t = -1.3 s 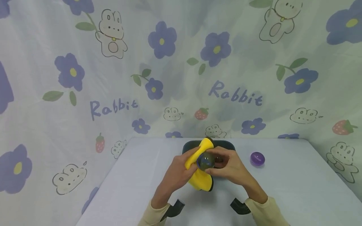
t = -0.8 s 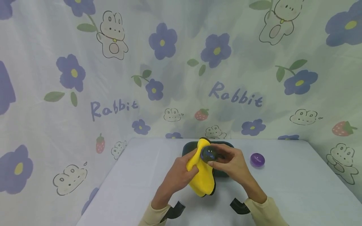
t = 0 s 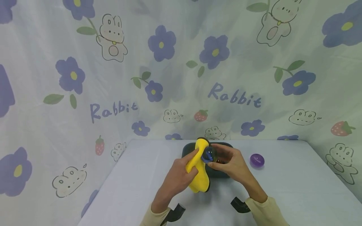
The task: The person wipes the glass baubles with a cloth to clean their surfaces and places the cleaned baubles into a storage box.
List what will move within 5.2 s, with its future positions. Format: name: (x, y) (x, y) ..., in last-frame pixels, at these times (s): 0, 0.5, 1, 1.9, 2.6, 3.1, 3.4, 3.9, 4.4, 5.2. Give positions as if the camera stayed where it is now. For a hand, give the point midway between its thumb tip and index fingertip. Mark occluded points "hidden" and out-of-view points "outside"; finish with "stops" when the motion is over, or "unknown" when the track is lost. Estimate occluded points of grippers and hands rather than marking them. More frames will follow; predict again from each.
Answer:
blue glass bauble: (209, 155) (209, 160) (204, 164) (208, 156) (209, 156) (206, 162) (203, 165) (204, 162) (207, 157) (209, 154)
right hand: (204, 156) (202, 161) (198, 166) (203, 159) (204, 157) (199, 164) (198, 166) (199, 164) (203, 159) (204, 156)

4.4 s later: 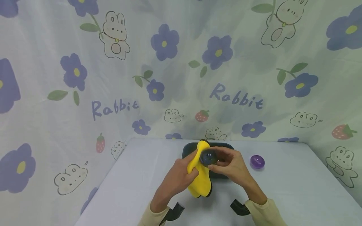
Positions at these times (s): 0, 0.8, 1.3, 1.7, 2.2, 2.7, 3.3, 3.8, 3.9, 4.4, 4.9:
yellow cleaning cloth: (200, 173) (200, 171) (201, 169) (198, 165) (197, 174) (198, 171) (199, 170) (198, 166) (197, 164) (194, 162) (198, 172)
blue glass bauble: (208, 158) (211, 155) (211, 157) (208, 162) (205, 165) (205, 160) (210, 156) (210, 159) (208, 162) (204, 166) (205, 161)
right hand: (204, 159) (206, 156) (204, 159) (201, 163) (199, 166) (200, 161) (205, 157) (203, 161) (201, 164) (198, 168) (201, 162)

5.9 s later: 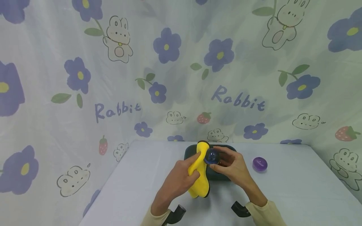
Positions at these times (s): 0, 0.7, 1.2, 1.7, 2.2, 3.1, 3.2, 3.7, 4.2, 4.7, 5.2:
yellow cleaning cloth: (201, 171) (200, 168) (195, 163) (198, 174) (200, 173) (200, 170) (200, 170) (199, 164) (198, 164) (197, 164) (202, 174)
blue glass bauble: (212, 157) (211, 161) (205, 166) (205, 165) (208, 160) (211, 158) (212, 159) (209, 164) (206, 167) (206, 167) (211, 160)
right hand: (207, 158) (204, 163) (200, 168) (201, 167) (204, 161) (206, 159) (206, 160) (202, 166) (200, 169) (202, 167) (207, 162)

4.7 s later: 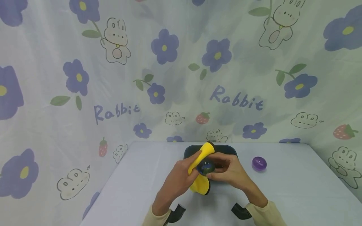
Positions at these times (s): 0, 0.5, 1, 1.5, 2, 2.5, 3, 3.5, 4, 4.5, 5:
yellow cleaning cloth: (196, 164) (201, 174) (202, 173) (201, 172) (198, 166) (201, 182) (203, 180) (204, 177) (204, 175) (199, 170) (203, 180)
blue glass bauble: (205, 167) (210, 161) (213, 158) (212, 161) (208, 166) (208, 172) (211, 166) (215, 162) (214, 166) (209, 173) (210, 170)
left hand: (194, 161) (194, 164) (194, 166) (195, 164) (194, 163) (195, 168) stops
right hand: (201, 167) (206, 162) (208, 159) (206, 163) (201, 168) (203, 174) (206, 168) (208, 164) (208, 168) (202, 175) (205, 171)

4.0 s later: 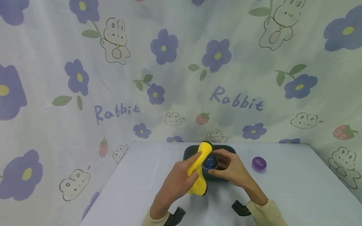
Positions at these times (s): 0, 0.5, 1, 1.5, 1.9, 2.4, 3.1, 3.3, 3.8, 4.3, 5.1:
yellow cleaning cloth: (200, 170) (194, 165) (198, 175) (200, 175) (200, 173) (200, 170) (196, 165) (194, 167) (197, 178) (198, 177) (200, 173)
blue glass bauble: (210, 162) (204, 168) (205, 165) (209, 160) (212, 158) (210, 161) (205, 168) (204, 168) (206, 166) (207, 164) (210, 161)
right hand: (204, 164) (197, 170) (200, 167) (203, 162) (205, 160) (204, 163) (198, 170) (198, 170) (201, 168) (202, 164) (203, 163)

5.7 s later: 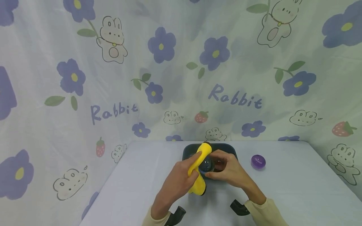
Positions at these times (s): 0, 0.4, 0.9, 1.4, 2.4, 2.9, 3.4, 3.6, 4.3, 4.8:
yellow cleaning cloth: (197, 167) (196, 165) (198, 176) (200, 177) (187, 187) (179, 200) (178, 203) stops
blue glass bauble: (206, 164) (206, 166) (207, 164) (209, 162) (212, 152) (205, 150) (203, 149) (201, 148) (196, 149) (197, 154)
left hand: (193, 163) (193, 163) (192, 163) (191, 163) (173, 172) (164, 185) (161, 191) (161, 192) stops
right hand: (199, 167) (199, 168) (202, 167) (204, 165) (206, 154) (200, 152) (197, 150) (196, 149) (191, 151) (192, 155)

